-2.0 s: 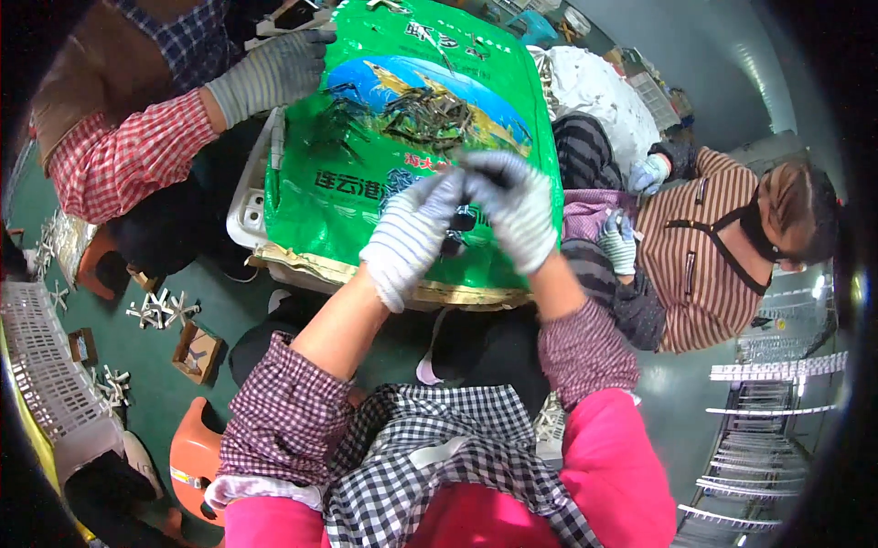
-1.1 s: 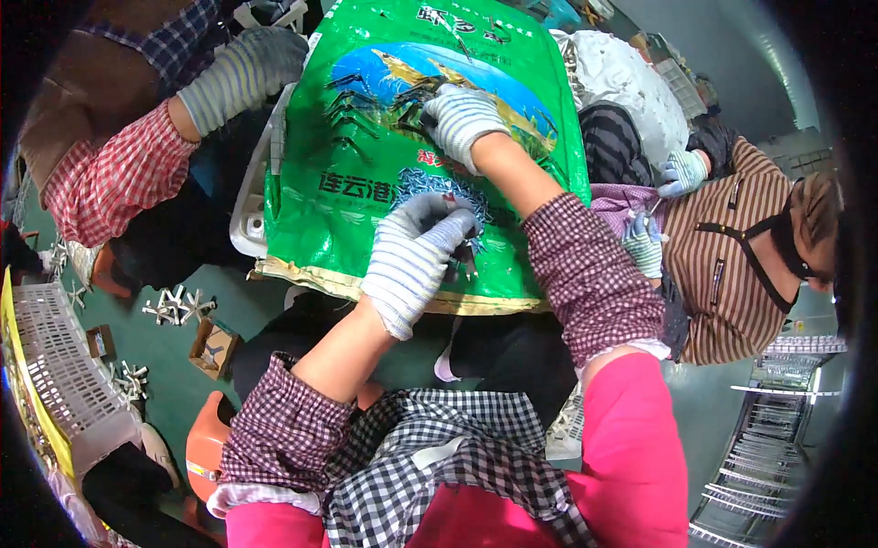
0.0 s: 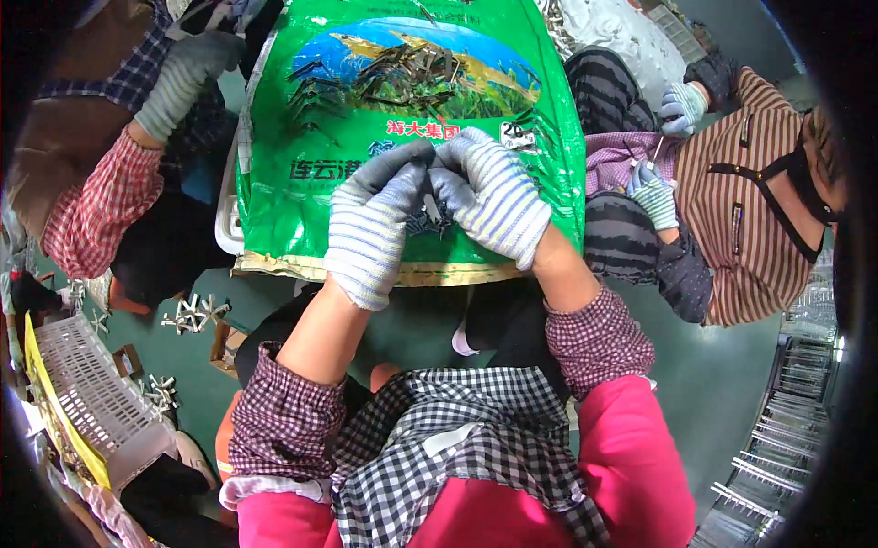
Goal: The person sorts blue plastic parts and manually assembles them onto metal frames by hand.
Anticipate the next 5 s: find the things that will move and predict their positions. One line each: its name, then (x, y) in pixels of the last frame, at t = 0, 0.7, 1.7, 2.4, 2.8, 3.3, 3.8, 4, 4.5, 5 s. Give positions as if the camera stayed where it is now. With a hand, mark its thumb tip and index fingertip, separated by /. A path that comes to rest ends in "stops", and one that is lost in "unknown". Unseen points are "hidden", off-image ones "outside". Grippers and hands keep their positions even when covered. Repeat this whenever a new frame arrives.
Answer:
bent metal bracket: (431, 205) (415, 203) (441, 192) (541, 92) hidden hidden hidden hidden hidden hidden
bent metal bracket: hidden hidden hidden hidden hidden (449, 65) (392, 150) (400, 164) (401, 177) (401, 182)
left hand: (416, 167)/(426, 150) (414, 170)/(421, 147) (433, 163)/(437, 129) (400, 151)/(402, 126) (368, 135)/(373, 117) (342, 128)/(350, 110) (386, 145)/(392, 119) (378, 134)/(379, 113) (395, 154)/(391, 146) (396, 162)/(395, 149)
right hand: (438, 177)/(440, 170) (424, 176)/(424, 163) (440, 167)/(437, 155) (547, 89)/(551, 85) (536, 87)/(538, 74) (453, 64)/(455, 53) (402, 157)/(406, 150) (471, 137)/(472, 130) (469, 214)/(479, 205) (457, 217)/(469, 204)

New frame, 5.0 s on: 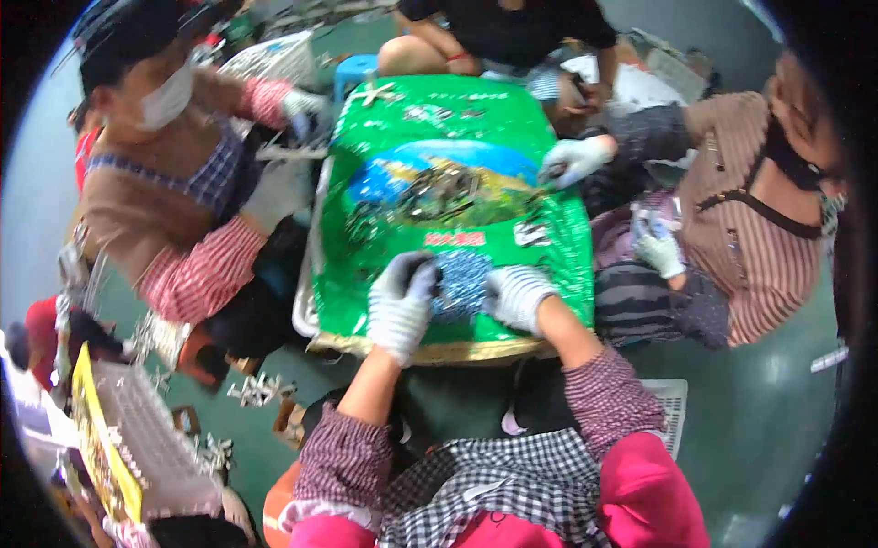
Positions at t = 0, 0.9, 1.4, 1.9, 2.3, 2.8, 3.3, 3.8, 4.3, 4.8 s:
bent metal bracket: (435, 282) (450, 286) (445, 288) (456, 291) (459, 288) (530, 190) hidden hidden hidden hidden
bent metal bracket: hidden hidden hidden hidden hidden hidden hidden hidden (461, 185) (429, 218)
left hand: (430, 267)/(429, 258) (444, 277)/(450, 265) (439, 273)/(445, 258) (445, 272)/(447, 258) (452, 283)/(454, 266) (433, 260)/(437, 250) (471, 277)/(475, 268) (478, 282)/(482, 270) (486, 281)/(489, 273) (416, 229)/(408, 220)
right hand: (486, 307)/(496, 295) (461, 288)/(457, 277) (454, 284)/(453, 275) (455, 277)/(455, 264) (460, 273)/(452, 255) (537, 189)/(537, 183) (487, 193)/(486, 186) (468, 200)/(467, 194) (471, 190)/(474, 182) (449, 216)/(437, 209)

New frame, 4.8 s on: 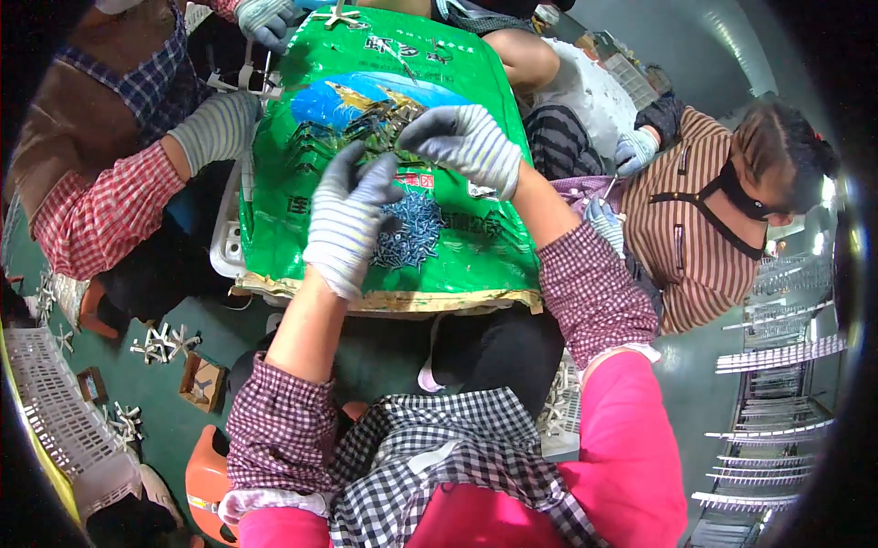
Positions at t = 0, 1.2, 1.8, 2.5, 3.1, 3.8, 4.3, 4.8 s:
bent metal bracket: (394, 148) (374, 198) (391, 221) (402, 215) (419, 240) stops
small blue screw: hidden hidden hidden hidden (445, 209) (429, 205) (423, 208) (419, 209)
left hand: (388, 156)/(368, 146) (360, 165)/(364, 156) (379, 175)/(385, 164) (393, 178)/(397, 168) (412, 205)/(417, 193) (416, 207)/(419, 194) (409, 210)/(413, 195) (411, 213)/(416, 198)
right hand: (418, 150)/(405, 140) (427, 149)/(423, 146) (421, 151)/(426, 145) (435, 137)/(438, 133) (458, 206)/(451, 187) (440, 216)/(435, 199) (433, 222)/(428, 201) (428, 219)/(428, 203)

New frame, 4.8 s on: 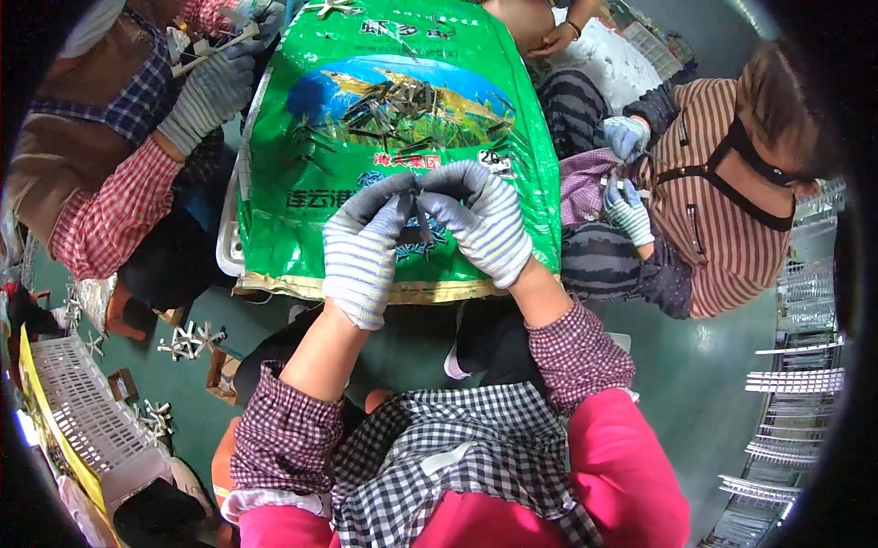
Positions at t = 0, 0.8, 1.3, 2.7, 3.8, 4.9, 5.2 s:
left hand: (406, 198)/(411, 181) (396, 207)/(402, 184) (393, 207)/(410, 190) (399, 205)/(406, 185) (499, 255)/(501, 235) (404, 186)/(411, 183) (386, 180)/(380, 165)
right hand: (424, 202)/(424, 186) (420, 209)/(415, 196) (418, 209)/(408, 195) (343, 98)/(350, 95) (400, 146)/(416, 140) (473, 180)/(466, 164) (473, 191)/(471, 180)

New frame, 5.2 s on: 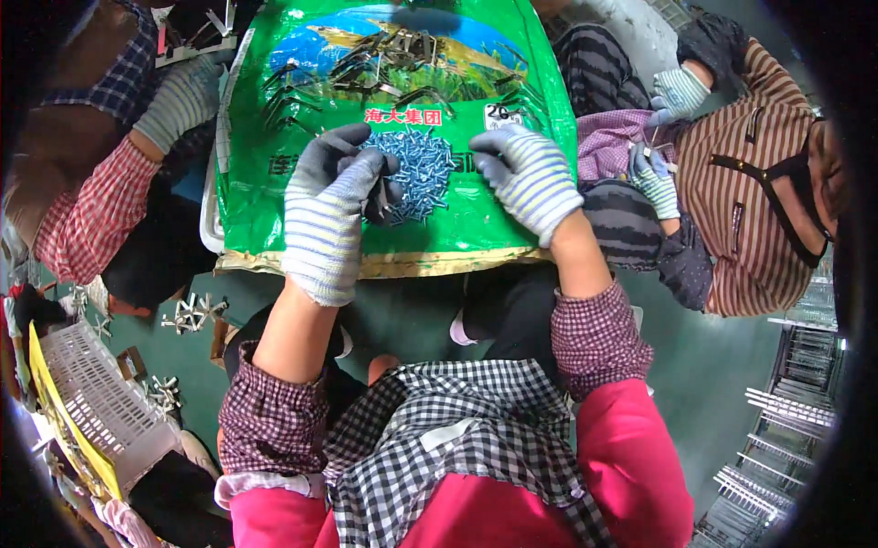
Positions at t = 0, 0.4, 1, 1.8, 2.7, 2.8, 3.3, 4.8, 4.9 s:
bent metal bracket: (383, 195) (384, 181) (409, 200) (423, 198) (527, 76) (526, 76) hidden hidden hidden
left hand: (374, 149)/(369, 130) (372, 152)/(391, 140) (389, 171)/(399, 145) (410, 193)/(421, 159) (450, 199)/(453, 176) (453, 202)/(456, 178) (461, 204)/(461, 180) (395, 159)/(399, 150) (392, 162)/(396, 153)
right hand: (484, 157)/(481, 144) (464, 159)/(469, 152) (418, 185)/(418, 173) (426, 180)/(426, 163) (527, 67)/(538, 64) (526, 68)/(537, 65) (459, 95)/(482, 96) (455, 152)/(464, 147) (458, 152)/(463, 151)

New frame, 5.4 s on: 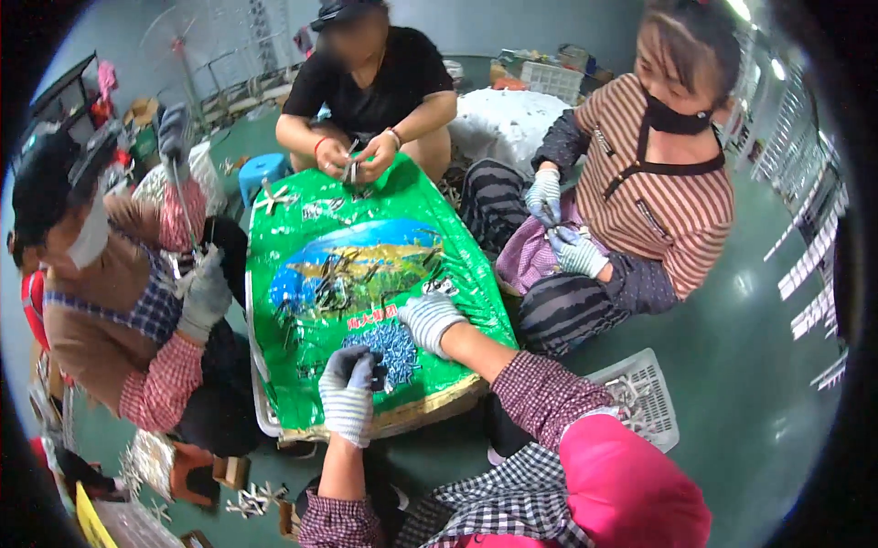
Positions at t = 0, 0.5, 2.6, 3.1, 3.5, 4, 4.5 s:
bent metal bracket: (383, 378) hidden (381, 351) (389, 369) (392, 356) (383, 363) (392, 361)
left hand: (367, 356)/(365, 350) (365, 356)/(364, 352) (345, 331)/(359, 325) (362, 345)/(374, 340) (363, 343)/(372, 336) (355, 338)/(366, 331) (368, 335)/(376, 327)
right hand: (410, 321)/(409, 320) (395, 341)/(393, 336) (387, 321)/(375, 313) (386, 358)/(381, 347) (388, 334)/(389, 328) (383, 342)/(382, 330) (392, 328)/(389, 326)

